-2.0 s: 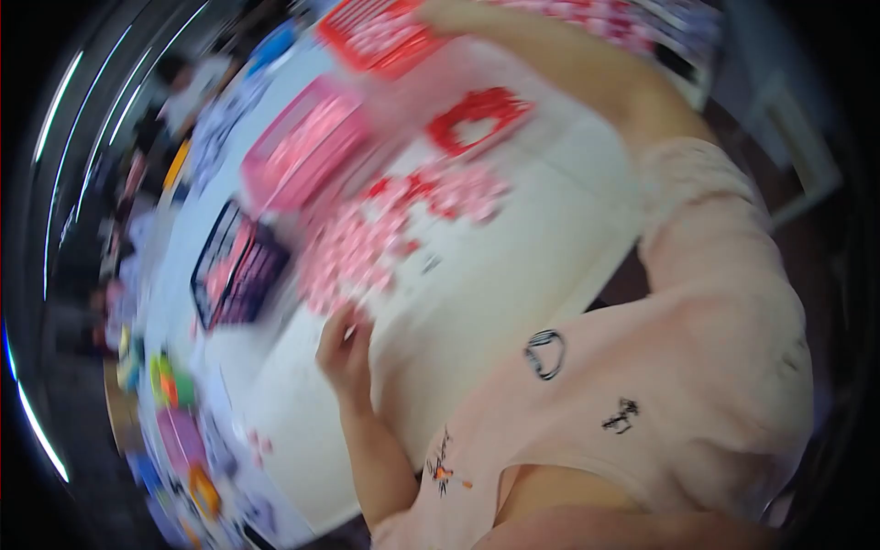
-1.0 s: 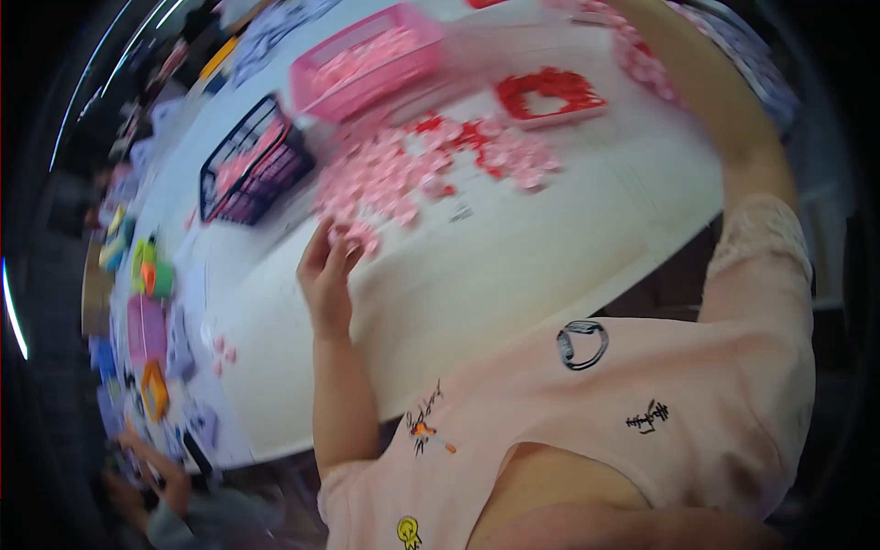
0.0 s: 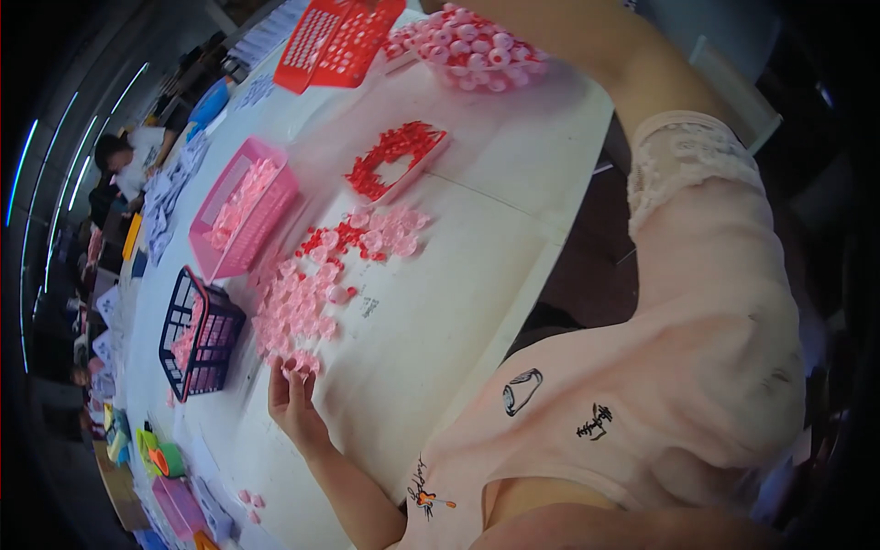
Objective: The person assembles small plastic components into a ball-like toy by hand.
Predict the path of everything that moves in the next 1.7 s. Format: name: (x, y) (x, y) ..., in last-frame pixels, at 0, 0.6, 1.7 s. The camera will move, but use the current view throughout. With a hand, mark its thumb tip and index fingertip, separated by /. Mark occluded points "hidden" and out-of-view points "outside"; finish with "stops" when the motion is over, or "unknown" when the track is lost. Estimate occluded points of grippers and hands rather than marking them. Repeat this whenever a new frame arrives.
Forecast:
red plastic basket: (337, 41) (299, 64) (236, 96)
right hand: outside (347, 1)/(346, 0) (274, 38)/(271, 39)

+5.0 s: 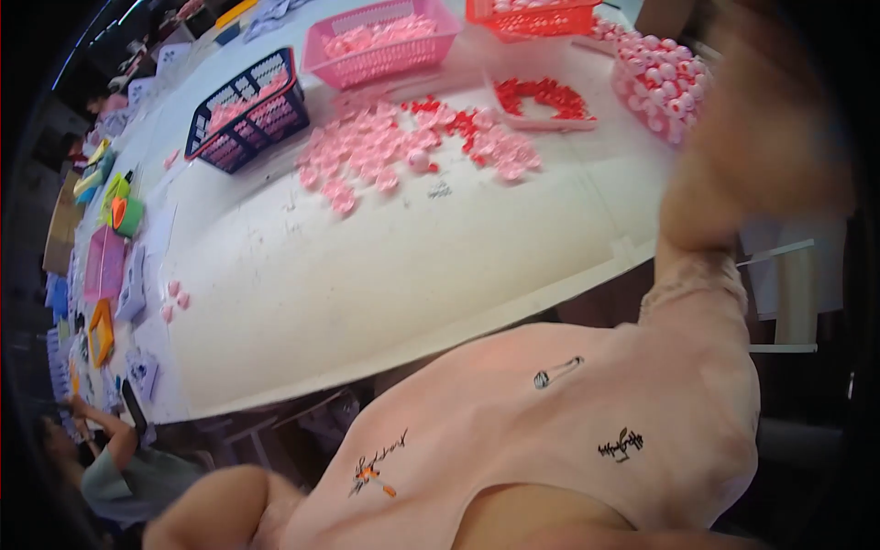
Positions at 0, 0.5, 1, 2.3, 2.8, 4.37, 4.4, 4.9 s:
pink toy shell half: hidden (238, 168) (276, 184) (268, 176) (272, 179) (334, 186) (336, 187) (327, 184)
pink toy shell half with magenta print: (418, 159) (418, 159) (418, 159) hidden (345, 170) (357, 186) (359, 186) (348, 177)
left hand: (134, 447)/(92, 431) (219, 184)/(225, 155) (270, 180)/(272, 171) (252, 176)/(263, 163) (256, 181)/(269, 166) (345, 196)/(335, 167) (349, 197)/(339, 169) (339, 194)/(327, 166)

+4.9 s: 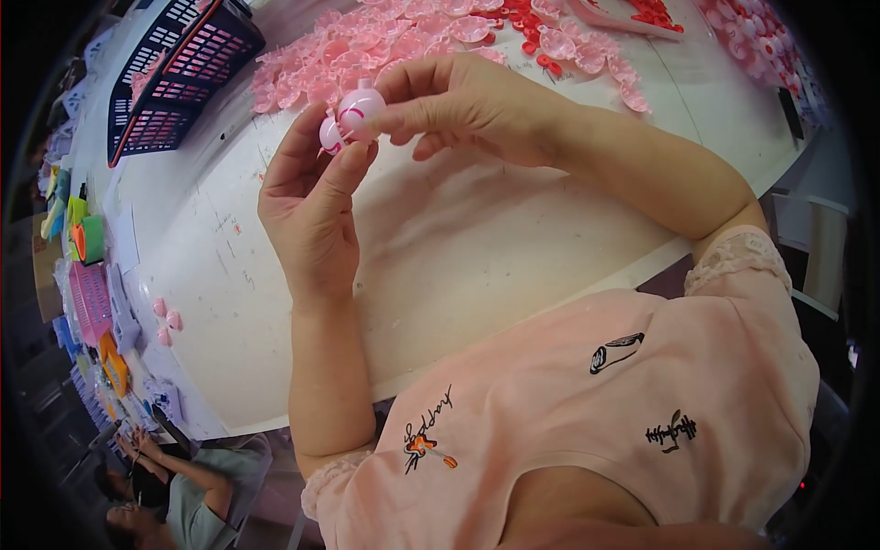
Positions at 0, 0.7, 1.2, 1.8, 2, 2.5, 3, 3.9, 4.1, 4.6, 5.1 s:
pink toy shell half: (331, 133) (328, 128) (340, 130) (342, 136) (343, 134) (342, 135) (341, 138) (320, 142) (329, 141) (312, 131) (305, 135)
pink toy shell half with magenta print: (362, 111) (370, 96) (376, 121) (369, 123) (375, 111) (370, 124) (350, 140) (426, 29) (416, 33) (429, 161) (422, 164)
left hand: (356, 148)/(324, 103) (346, 142)/(310, 100) (365, 149)/(331, 103) (374, 156)/(330, 106) (376, 155)/(331, 105) (375, 156)/(331, 107) (375, 162)/(341, 114) (332, 155)/(306, 117) (339, 150)/(317, 111) (305, 135)/(303, 106) (297, 146)/(291, 107)
right hand: (372, 128)/(366, 122) (383, 94)/(377, 89) (382, 124)/(359, 116) (380, 131)/(366, 116) (384, 118)/(366, 106) (381, 128)/(364, 114) (368, 142)/(376, 135) (458, 41)/(459, 17) (443, 41)/(420, 15) (452, 180)/(448, 165) (441, 167)/(440, 162)

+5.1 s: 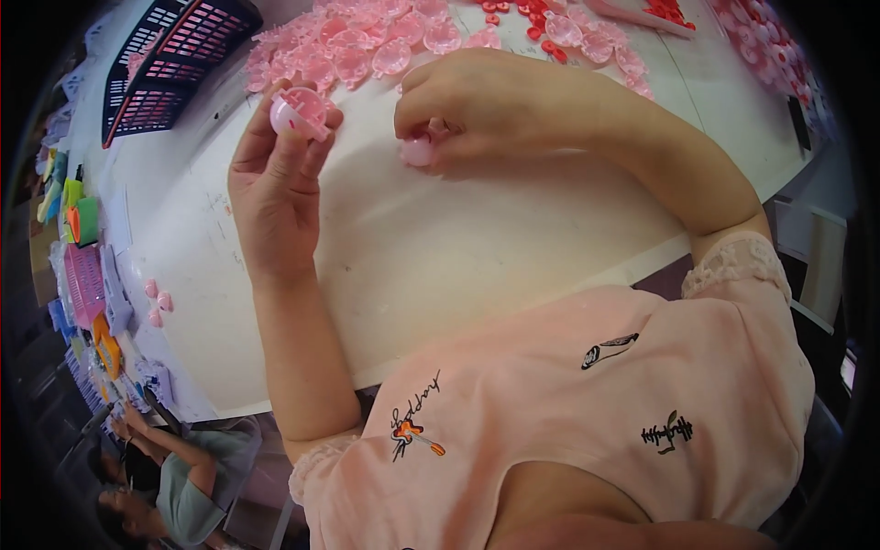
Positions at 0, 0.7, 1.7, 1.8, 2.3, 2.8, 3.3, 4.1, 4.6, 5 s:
pink toy shell half: (298, 114) (327, 117) (341, 117) (342, 117) (336, 114) (337, 116) (338, 111) (340, 117) (342, 128) (336, 133)
pink toy shell half with magenta print: (419, 148) (369, 98) (362, 107) (364, 106) (358, 102) (358, 104) (360, 102) (359, 109) (359, 121) (352, 125)
left hand: (289, 124)/(286, 85) (331, 130)/(316, 80) (351, 137)/(323, 80) (348, 135)/(323, 80) (340, 129)/(323, 78) (355, 133)/(320, 79) (358, 133)/(323, 78) (361, 140)/(327, 84) (334, 146)/(345, 91) (327, 142)/(328, 91)
right hand: (438, 150)/(437, 145) (389, 118)/(380, 73) (390, 125)/(364, 86) (391, 124)/(369, 86) (379, 121)/(366, 81) (381, 124)/(362, 79) (384, 123)/(358, 79) (392, 130)/(356, 84) (385, 132)/(362, 99) (385, 135)/(354, 102)

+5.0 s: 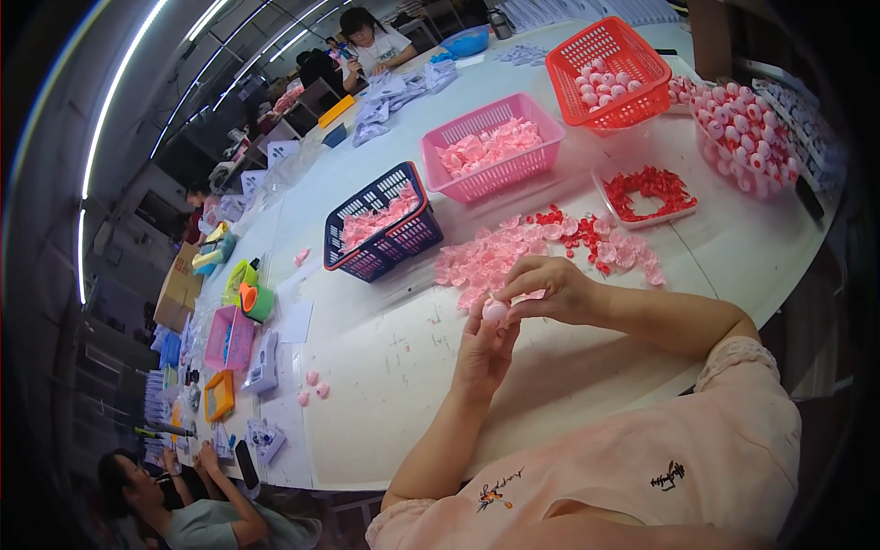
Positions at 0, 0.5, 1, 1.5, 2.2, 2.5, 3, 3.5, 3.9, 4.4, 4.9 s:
pink toy shell half: (491, 315) (486, 309) (485, 309) (465, 306) (475, 309) (458, 299) (464, 301) (491, 315) (504, 320) stops
pink toy shell half with magenta print: (499, 312) (494, 306) (494, 306) (474, 308) (484, 308) (467, 299) (473, 301) (501, 315) (514, 320) stops
small red plastic cap: hidden hidden hidden hidden hidden (525, 340) (526, 327) (518, 284) (512, 307) stops
left hand: (486, 319)/(487, 293) (485, 312)/(482, 290) (487, 316)/(480, 289) (458, 316)/(457, 289) (471, 318)/(467, 288) (450, 307)/(452, 283) (454, 309)/(459, 283) (492, 324)/(492, 295) (506, 326)/(508, 297) stops
right hand: (514, 319)/(502, 301) (563, 229)/(566, 222) (564, 245)/(566, 242) (567, 213)/(563, 206) (549, 246)/(555, 238) (536, 344)/(541, 338) (534, 328)/(536, 324) (527, 287)/(526, 281) (526, 310)/(519, 305) (523, 310)/(514, 303) (523, 314)/(511, 307)

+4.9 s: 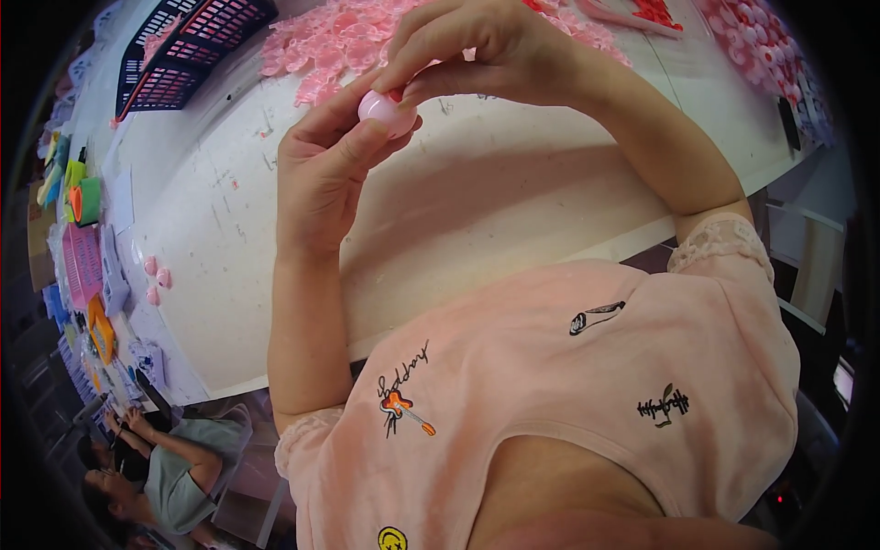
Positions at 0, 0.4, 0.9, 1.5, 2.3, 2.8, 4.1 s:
pink toy shell half: (378, 114) (373, 112) (378, 106) (374, 104) (373, 110) (370, 104) (359, 105)
pink toy shell half with magenta print: (396, 114) (392, 111) (396, 105) (392, 103) (391, 109) (388, 103) (376, 104)
small red plastic cap: (393, 94) (391, 90) (395, 87) (393, 85) (394, 89) (389, 83) (390, 55)
left hand: (381, 116)/(385, 76) (371, 115)/(379, 77) (369, 107)/(384, 74) (367, 106)/(377, 69) (363, 107)/(380, 79) (366, 109)/(370, 72) (330, 101)/(360, 71)
right hand: (416, 103)/(390, 90) (412, 88)/(396, 75) (417, 88)/(396, 76) (413, 88)/(394, 73) (414, 88)/(394, 75) (406, 82)/(387, 69) (411, 65)/(391, 51)

